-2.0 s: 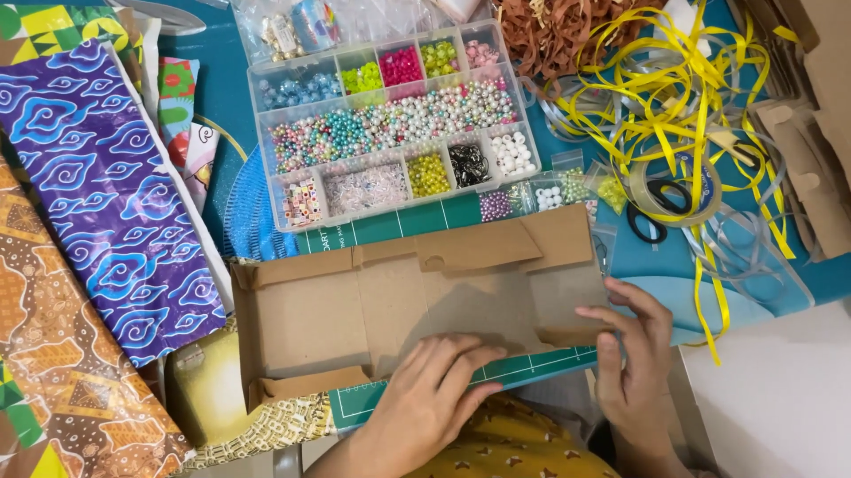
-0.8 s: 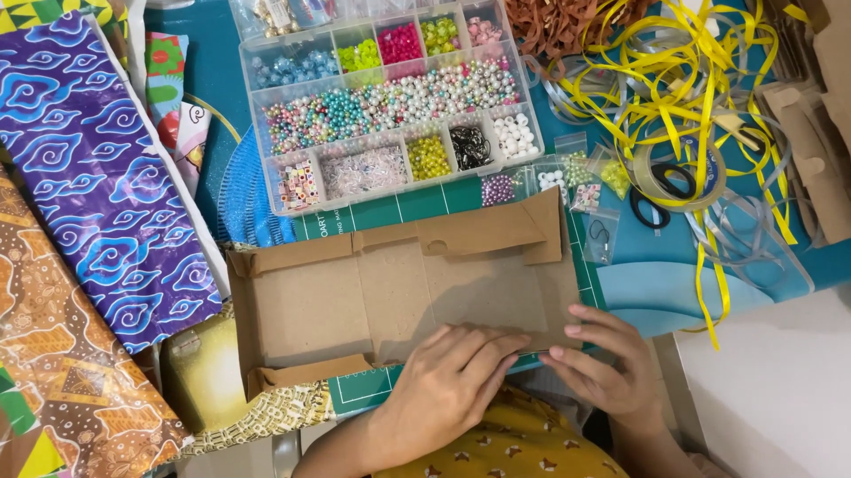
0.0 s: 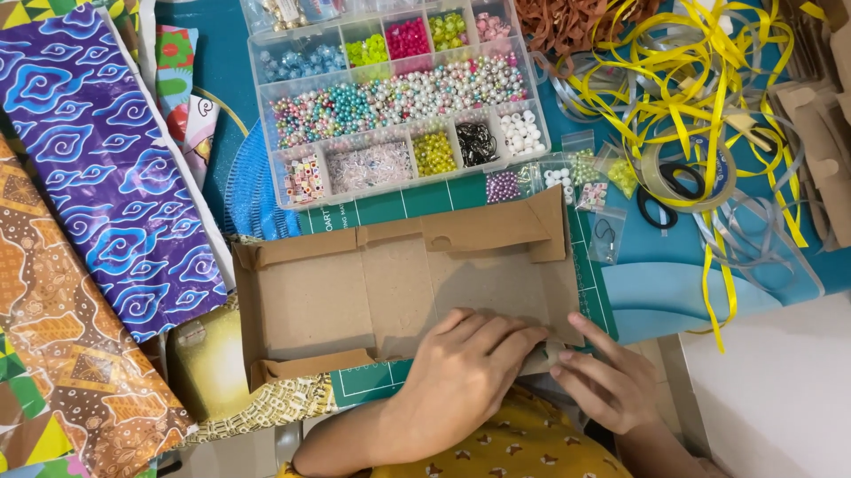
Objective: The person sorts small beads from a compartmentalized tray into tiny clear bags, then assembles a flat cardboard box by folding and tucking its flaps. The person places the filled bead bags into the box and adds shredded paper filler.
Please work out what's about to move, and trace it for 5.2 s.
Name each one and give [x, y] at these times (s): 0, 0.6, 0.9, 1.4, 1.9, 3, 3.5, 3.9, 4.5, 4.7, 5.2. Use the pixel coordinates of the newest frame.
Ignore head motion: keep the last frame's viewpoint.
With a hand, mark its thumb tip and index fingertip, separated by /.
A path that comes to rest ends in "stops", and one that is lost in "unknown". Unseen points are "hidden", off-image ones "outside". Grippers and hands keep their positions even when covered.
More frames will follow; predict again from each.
brown cardboard box: [406, 289] [405, 292] [405, 289] [404, 289] [403, 291] [419, 294] [417, 296] [417, 291] [448, 284] stops
left hand: [529, 348]/[544, 332] [528, 345]/[543, 332] [529, 351]/[546, 335] [527, 341]/[537, 331] [543, 360]/[539, 340] [410, 388]/[384, 346] [388, 366]/[389, 363] [402, 362]/[393, 360] [460, 370]/[449, 354] [452, 369]/[450, 337] [461, 372]/[467, 341]
right hand: [553, 362]/[555, 369] [558, 358]/[554, 383] [554, 358]/[557, 378] [556, 368]/[559, 360] [551, 360]/[559, 336] [497, 372]/[504, 365] [486, 375]/[485, 378] [479, 386]/[472, 375] [477, 378]/[475, 379] [470, 380]/[474, 376] [475, 376]/[478, 383]

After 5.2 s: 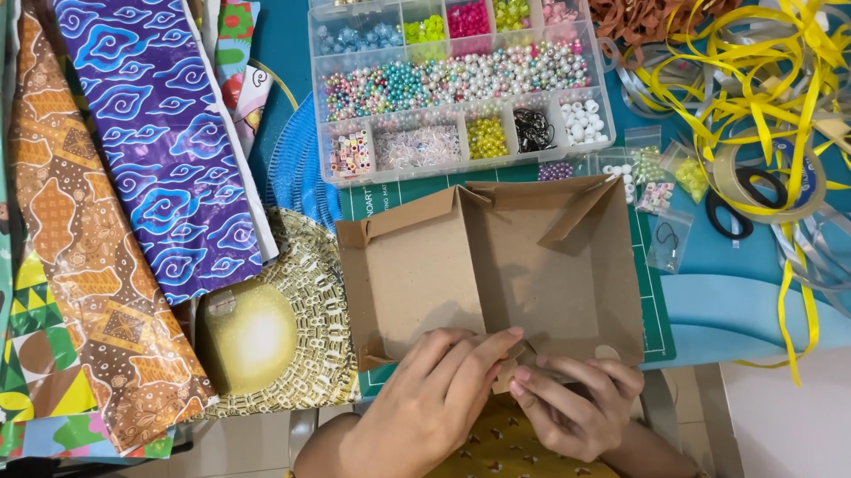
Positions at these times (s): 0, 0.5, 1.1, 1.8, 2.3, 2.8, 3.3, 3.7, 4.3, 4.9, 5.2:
brown cardboard box: [489, 275] [488, 273] [490, 271] [496, 267] [496, 268] [501, 270] [510, 292] [518, 290] stops
left hand: [500, 370]/[509, 336] [509, 378]/[520, 346] [512, 375]/[510, 346] [488, 358]/[512, 350] [382, 400]/[375, 344] [373, 362]/[360, 351] [393, 434]/[403, 410] [388, 433]/[405, 402] [374, 428]/[420, 391] [385, 411]/[428, 390] [396, 436]/[431, 391]
right hand: [510, 379]/[513, 387] [511, 380]/[516, 388] [524, 375]/[552, 358] [532, 364]/[531, 344] [530, 363]/[528, 336] [528, 343]/[518, 345] [441, 419]/[453, 399] [434, 413]/[445, 417] [448, 429]/[440, 443] [439, 417]/[434, 426] [441, 408]/[438, 410]

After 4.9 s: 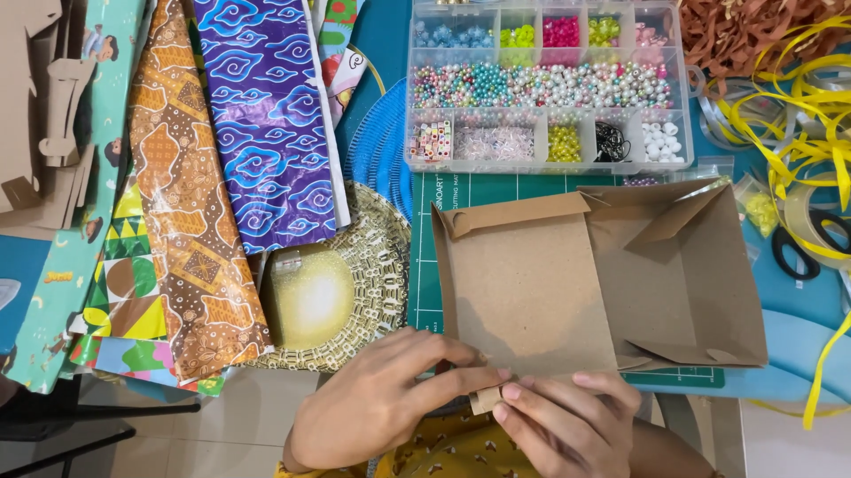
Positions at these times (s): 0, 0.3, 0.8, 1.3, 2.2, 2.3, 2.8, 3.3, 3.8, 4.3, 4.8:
brown cardboard box: [598, 281] [602, 284] [601, 283] [601, 284] [607, 268] [606, 276] [563, 279] [570, 272] [567, 276] [564, 273] [560, 268]
left hand: [457, 382]/[500, 369] [465, 407]/[506, 369] [456, 359]/[476, 372] [432, 323]/[459, 340] [577, 431]/[544, 359] [566, 403]/[554, 346] [542, 367]/[549, 372] [550, 374]/[573, 359] [575, 382]/[540, 375] [552, 373]/[560, 369] [566, 367]/[555, 365]
right hand: [500, 400]/[495, 407] [502, 391]/[502, 392] [543, 460]/[537, 433] [625, 199]/[587, 118] [655, 342]/[743, 305] [645, 355]/[742, 318] [562, 386]/[569, 389] [568, 399]/[569, 389] [557, 395]/[561, 402] [553, 403]/[560, 395] [560, 403]/[562, 388]

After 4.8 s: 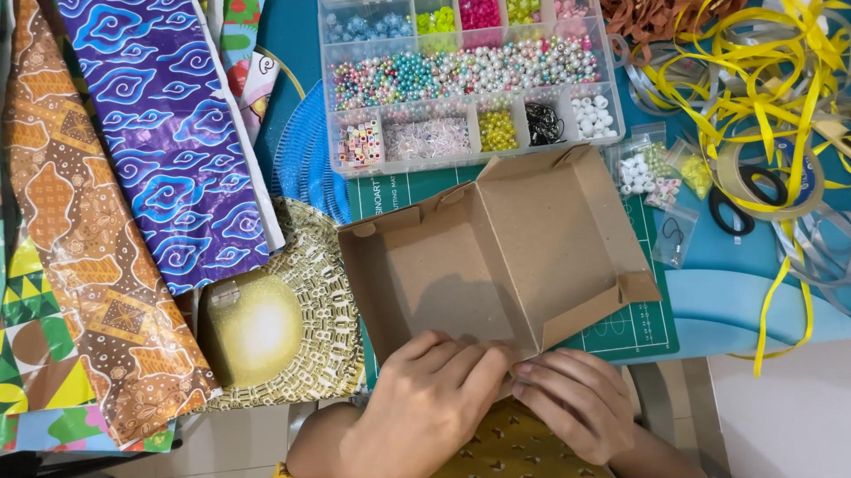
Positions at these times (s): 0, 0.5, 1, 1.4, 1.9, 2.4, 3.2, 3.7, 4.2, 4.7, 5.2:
brown cardboard box: [499, 259] [500, 258] [497, 259] [487, 273] [477, 270] [455, 276] [451, 282] [457, 278] [487, 261] [487, 261] [494, 254]
left hand: [513, 362]/[502, 361] [514, 364]/[497, 368] [519, 380]/[503, 359] [443, 411]/[448, 379] [432, 418]/[422, 387] [403, 415]/[413, 379] [391, 402]/[416, 373] [432, 425]/[422, 377] [386, 390]/[402, 378] [491, 404]/[472, 346] [579, 315]/[585, 293]
right hand: [516, 395]/[515, 380] [514, 390]/[518, 385] [527, 375]/[532, 350] [518, 381]/[520, 369] [478, 384]/[487, 379] [438, 435]/[421, 410] [427, 435]/[429, 422] [461, 435]/[454, 405] [512, 407]/[516, 394] [634, 333]/[654, 296] [618, 317]/[618, 309]

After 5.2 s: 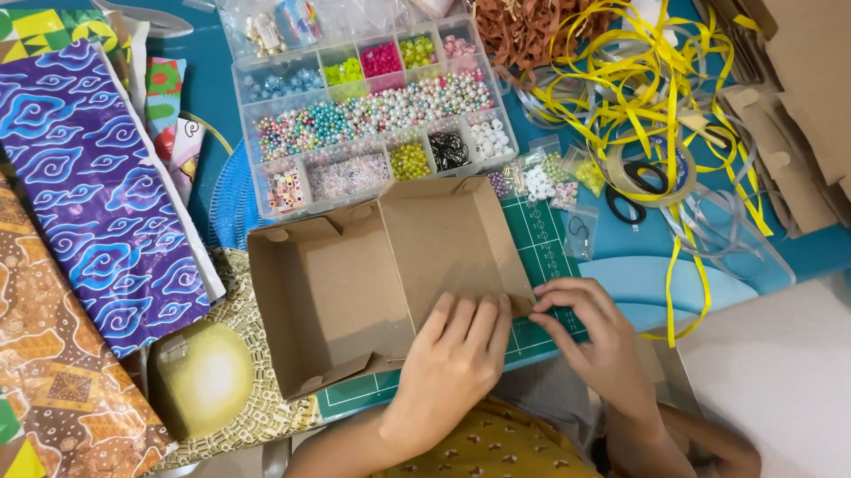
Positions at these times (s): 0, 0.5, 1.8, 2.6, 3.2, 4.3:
brown cardboard box: [392, 281] [406, 255] [380, 252] [382, 264] [381, 267] [413, 283]
left hand: [495, 320]/[500, 300] [507, 339]/[518, 339] [505, 306]/[514, 288] [495, 310]/[507, 304] [513, 310]/[510, 309] [250, 358]/[295, 332]
right hand: [538, 316]/[536, 309] [568, 301]/[560, 301] [538, 351]/[520, 330] [519, 339]/[518, 326] [539, 327]/[536, 308] [577, 243]/[560, 237]

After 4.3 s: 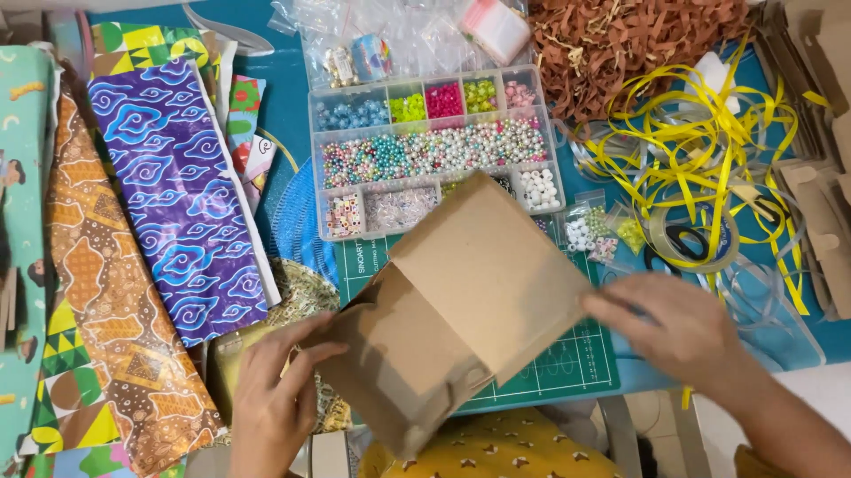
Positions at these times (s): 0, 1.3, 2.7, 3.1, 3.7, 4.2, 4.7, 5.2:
brown cardboard box: [445, 312] [462, 263] stops
clump of brown shredded paper: hidden outside hidden outside outside [579, 77] outside [669, 103]
left hand: [298, 364]/[339, 347] [421, 376]/[405, 373] [415, 372]/[407, 356] [407, 362]/[411, 354] [400, 361]/[410, 355] [394, 364]/[409, 351] [349, 370]/[371, 372] [340, 245]/[351, 127]
right hand: [604, 299]/[589, 295] [601, 53]/outside unknown

